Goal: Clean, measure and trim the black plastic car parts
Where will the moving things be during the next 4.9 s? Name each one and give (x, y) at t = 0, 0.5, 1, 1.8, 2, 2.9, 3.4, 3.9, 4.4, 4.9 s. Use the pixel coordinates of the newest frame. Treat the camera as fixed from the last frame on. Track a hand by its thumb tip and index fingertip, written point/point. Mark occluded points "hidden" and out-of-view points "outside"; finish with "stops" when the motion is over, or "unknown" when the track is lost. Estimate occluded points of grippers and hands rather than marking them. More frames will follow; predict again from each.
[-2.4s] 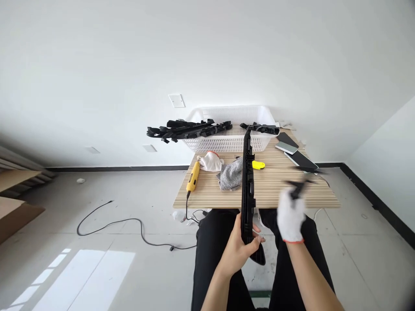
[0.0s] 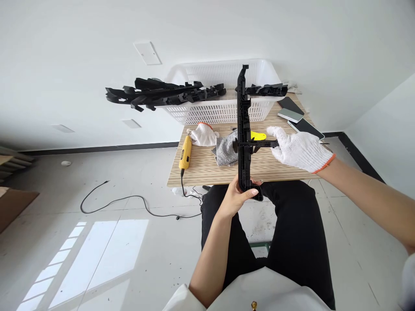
black caliper: (262, 143) (262, 143) (263, 151) hidden hidden (263, 151) (264, 155) (264, 155) (262, 149) (267, 157)
left hand: (259, 189)/(252, 182) (260, 190)/(252, 182) (266, 204)/(256, 184) (264, 200)/(260, 173) (264, 200)/(261, 174) (264, 200)/(260, 177) (262, 194)/(260, 174) (261, 192)/(259, 172) (259, 189)/(257, 169) (257, 186)/(253, 167)

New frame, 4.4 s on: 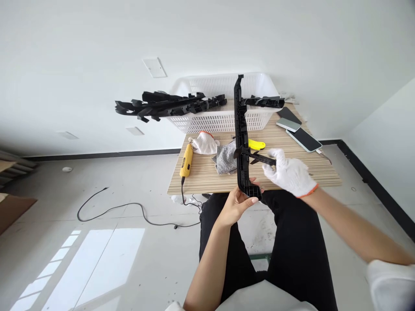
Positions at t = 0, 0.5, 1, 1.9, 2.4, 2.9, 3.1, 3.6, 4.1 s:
long black plastic car bracket: (241, 138) (239, 140) (235, 132) (235, 136) (235, 135) stops
black caliper: (261, 158) (266, 166) (281, 145) (279, 145) (290, 147) (288, 143) (293, 143) (292, 143) (317, 127)
left hand: (258, 198)/(256, 178) (256, 195)/(252, 176) (250, 188)/(246, 171) stops
right hand: (265, 164)/(272, 154) (267, 167)/(271, 160) (280, 157)/(276, 159) (272, 152)/(280, 168) (278, 153)/(283, 163) (277, 144)/(281, 140) (279, 144)/(283, 142) (277, 145)/(285, 146) (300, 129)/(303, 131)

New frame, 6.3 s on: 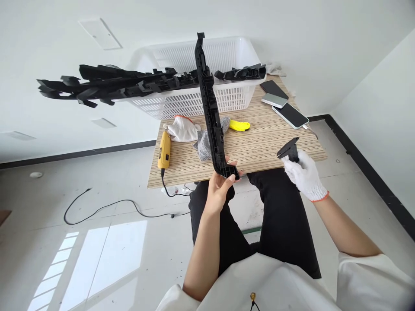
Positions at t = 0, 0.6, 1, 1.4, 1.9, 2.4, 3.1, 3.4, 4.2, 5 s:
long black plastic car bracket: (211, 110) (210, 116) (210, 114) (208, 115) (204, 116) (218, 120) stops
black caliper: (293, 155) (256, 171) (257, 172) (260, 171) (249, 161) (238, 150) (239, 153) (240, 152) (240, 153) (239, 140)
left hand: (234, 175)/(229, 161) (238, 174)/(229, 172) (241, 175)/(229, 172) (239, 175)/(227, 172) (235, 173)/(228, 169) (238, 177)/(236, 165) (239, 177)/(239, 167) stops
right hand: (280, 160)/(285, 164) (256, 175)/(257, 172) (256, 175)/(260, 172) (265, 175)/(268, 169) unknown

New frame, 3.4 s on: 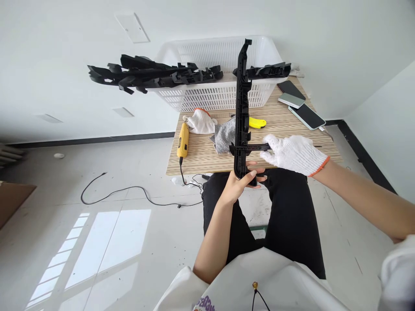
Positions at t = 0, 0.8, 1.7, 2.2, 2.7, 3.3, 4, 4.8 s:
black caliper: (257, 147) (258, 148) (258, 135) (258, 127) (258, 129) (259, 114) (259, 110) (255, 94)

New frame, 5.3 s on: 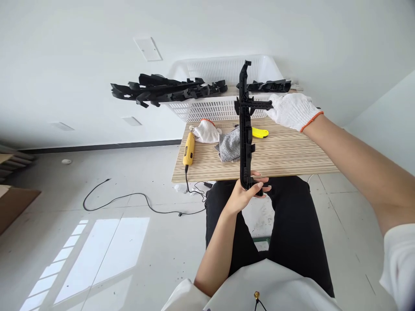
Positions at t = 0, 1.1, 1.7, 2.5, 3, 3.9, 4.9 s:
long black plastic car bracket: (245, 128) (254, 123) (252, 123) (235, 126) (233, 126) (227, 88) (229, 103)
black caliper: (259, 105) (280, 57) outside (268, 126) stops
yellow utility knife: (259, 132) (259, 132) (259, 132) (259, 132) (256, 124) (272, 138) (261, 147)
left hand: (264, 182)/(259, 176) (268, 195)/(261, 188) (266, 194)/(260, 187) (262, 185)/(253, 180) (257, 181)/(254, 171) (243, 129)/(244, 139) (233, 132)/(245, 137)
right hand: (266, 110)/(275, 101) (289, 67)/(306, 49) (342, 23)/(354, 14) (269, 131)/(269, 119) (259, 127)/(259, 119) (277, 144)/(278, 144) (267, 149)/(270, 151)

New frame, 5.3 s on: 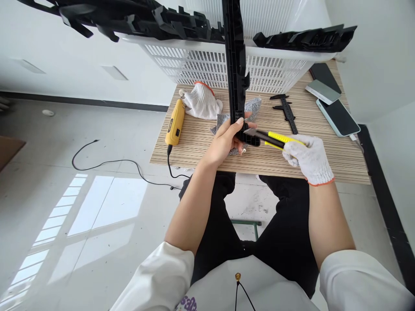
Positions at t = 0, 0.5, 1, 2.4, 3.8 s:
long black plastic car bracket: (236, 56) (248, 59) (270, 67) (287, 68) (288, 58)
yellow utility knife: (277, 140) (272, 143) (278, 135) (294, 124) (301, 117)
left hand: (243, 117)/(250, 115) (238, 108)/(254, 120) (238, 110)/(257, 118) (255, 124)/(260, 143) (268, 85)/(276, 102)
right hand: (277, 141)/(282, 144) (277, 145)/(279, 145) (281, 140)/(282, 142) (300, 129)/(305, 138) (304, 118)/(307, 134)

